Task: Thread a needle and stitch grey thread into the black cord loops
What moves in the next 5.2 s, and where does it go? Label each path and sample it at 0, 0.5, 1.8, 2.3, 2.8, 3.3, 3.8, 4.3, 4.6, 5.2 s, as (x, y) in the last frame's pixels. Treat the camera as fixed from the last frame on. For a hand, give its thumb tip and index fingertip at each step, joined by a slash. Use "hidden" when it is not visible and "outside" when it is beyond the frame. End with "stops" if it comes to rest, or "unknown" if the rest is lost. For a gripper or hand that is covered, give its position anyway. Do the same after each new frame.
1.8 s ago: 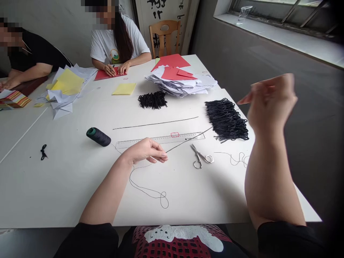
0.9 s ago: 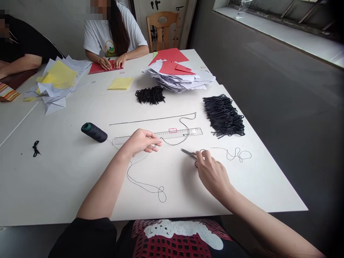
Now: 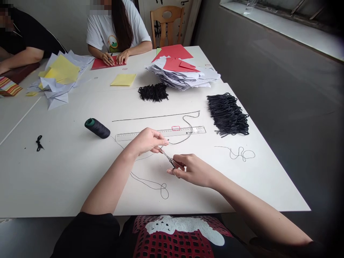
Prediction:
small metal scissors: (171, 161) (171, 161) (183, 170) (185, 173) stops
black cord: (191, 133) (191, 133) (193, 133) (175, 130) (158, 123) (157, 129) stops
left hand: (173, 143)/(167, 145) (173, 143)/(167, 145) (170, 139)/(166, 143) (150, 129)/(148, 131) (114, 133)/(115, 135) (111, 136)/(112, 136) (113, 135)/(113, 136) stops
right hand: (169, 170)/(183, 171) (168, 171)/(182, 172) (192, 171)/(190, 172) (183, 133)/(180, 136) (202, 114)/(203, 119) (208, 124)/(205, 121) (197, 133)/(199, 127) (197, 131)/(200, 127) (200, 126)/(200, 125) (197, 132)/(201, 126)

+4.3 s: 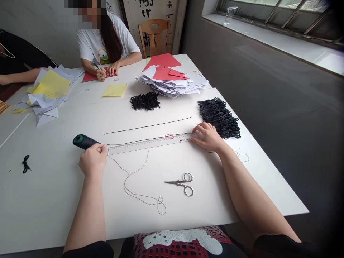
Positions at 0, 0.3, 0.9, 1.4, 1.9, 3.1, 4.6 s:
left hand: (105, 148)/(106, 149) (105, 147)/(106, 148) (106, 148)/(107, 149) (107, 150)/(106, 153) (104, 151)/(105, 155) (117, 149)/(114, 144) (115, 147)/(106, 145)
right hand: (190, 139)/(193, 134) (193, 134)/(193, 132) (190, 140)/(194, 133) (190, 141)/(194, 134) (190, 141)/(194, 135) (191, 137)/(187, 133) (189, 134)/(192, 127)

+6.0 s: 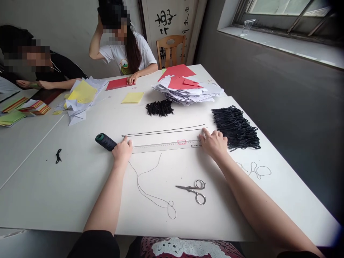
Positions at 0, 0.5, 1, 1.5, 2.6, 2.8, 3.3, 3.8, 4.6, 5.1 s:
black cord: (164, 133) (163, 132) (162, 131) (160, 131) (162, 141) (159, 148) (155, 130) (175, 142) (193, 117) (191, 131)
black cord: (163, 130) (163, 130) (163, 130) (160, 130) (162, 141) (159, 148) (155, 130) (175, 142) (193, 117) (191, 131)
left hand: (130, 141)/(126, 137) (131, 140)/(125, 136) (131, 139)/(125, 136) (131, 141)/(124, 139) (168, 129)/(167, 139) (170, 127)/(168, 135) (145, 119)/(145, 128) (175, 138)/(170, 147) (177, 158)/(172, 131) (188, 143)/(200, 145)
right hand: (201, 135)/(204, 128) (201, 134)/(204, 128) (200, 131)/(203, 126) (189, 132)/(189, 128) (173, 132)/(175, 135) (172, 129)/(173, 132) (191, 130)/(186, 131) (177, 140)/(176, 142) (197, 116)/(198, 119) (198, 106)/(197, 113)

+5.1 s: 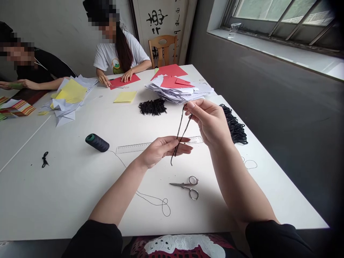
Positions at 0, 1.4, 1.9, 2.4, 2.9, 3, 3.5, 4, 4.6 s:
black cord: (182, 128) (187, 143) (183, 142) (162, 144) (159, 143) (159, 143) (158, 132) (159, 134) (160, 136)
black cord: (182, 128) (187, 143) (183, 142) (162, 144) (159, 143) (159, 143) (158, 132) (159, 134) (160, 136)
left hand: (180, 140)/(191, 141) (191, 157)/(189, 161) (177, 150)/(176, 156) (159, 154)/(157, 157) (171, 140)/(168, 134) (169, 141)/(166, 136) (158, 129)/(159, 131) (159, 134)/(162, 136) (162, 138)/(161, 140)
right hand: (187, 103)/(187, 110) (199, 97)/(201, 104) (192, 110)/(198, 116) (172, 138)/(170, 140) (169, 137)/(166, 140) (167, 137)/(166, 139) (162, 128)/(162, 132) (162, 132)/(162, 136) (162, 139)/(163, 138)

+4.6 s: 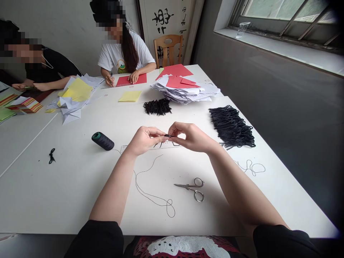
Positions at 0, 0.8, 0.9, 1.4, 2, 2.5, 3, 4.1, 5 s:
black cord: (167, 136) (168, 141) (168, 141) (163, 127) (164, 127) (169, 130) (173, 138) (173, 136) (179, 139)
black cord: (167, 136) (168, 141) (168, 141) (163, 127) (164, 127) (169, 130) (173, 138) (173, 136) (179, 139)
left hand: (170, 138)/(168, 140) (171, 142)/(169, 147) (171, 140)/(168, 146) (163, 125)/(162, 128) (164, 125)/(164, 128) (168, 130)/(170, 132) (171, 136)/(173, 139) (175, 135)/(173, 138) (176, 147)/(173, 151)
right hand: (169, 140)/(171, 138) (173, 134)/(169, 137) (172, 136)/(168, 137) (166, 128)/(170, 133) (171, 127)/(165, 128) (172, 131)/(171, 133) (177, 138)/(177, 139) (176, 128)/(178, 132) (185, 125)/(188, 130)

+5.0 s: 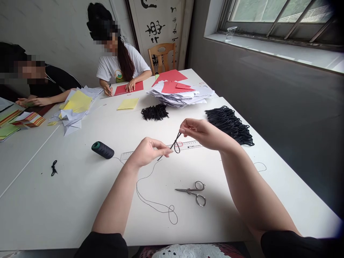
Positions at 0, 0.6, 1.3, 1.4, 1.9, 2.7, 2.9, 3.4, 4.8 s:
black cord: (175, 144) (170, 144) (171, 150) (171, 150) (194, 136) (236, 123) (234, 119) (237, 126) hidden
black cord: (175, 144) (170, 144) (171, 150) (171, 150) (194, 136) (236, 123) (234, 119) (237, 126) hidden
left hand: (172, 152)/(170, 156) (175, 142)/(175, 143) (178, 148)/(175, 152) (178, 149)/(176, 153) (182, 159)/(180, 159) (181, 164)/(182, 162) stops
right hand: (179, 130)/(182, 135) (174, 131)/(173, 137) (174, 140)/(178, 145) (174, 140)/(178, 145) (203, 122)/(204, 124) (245, 119)/(244, 117) (245, 112)/(243, 111) (246, 121)/(243, 120) unknown

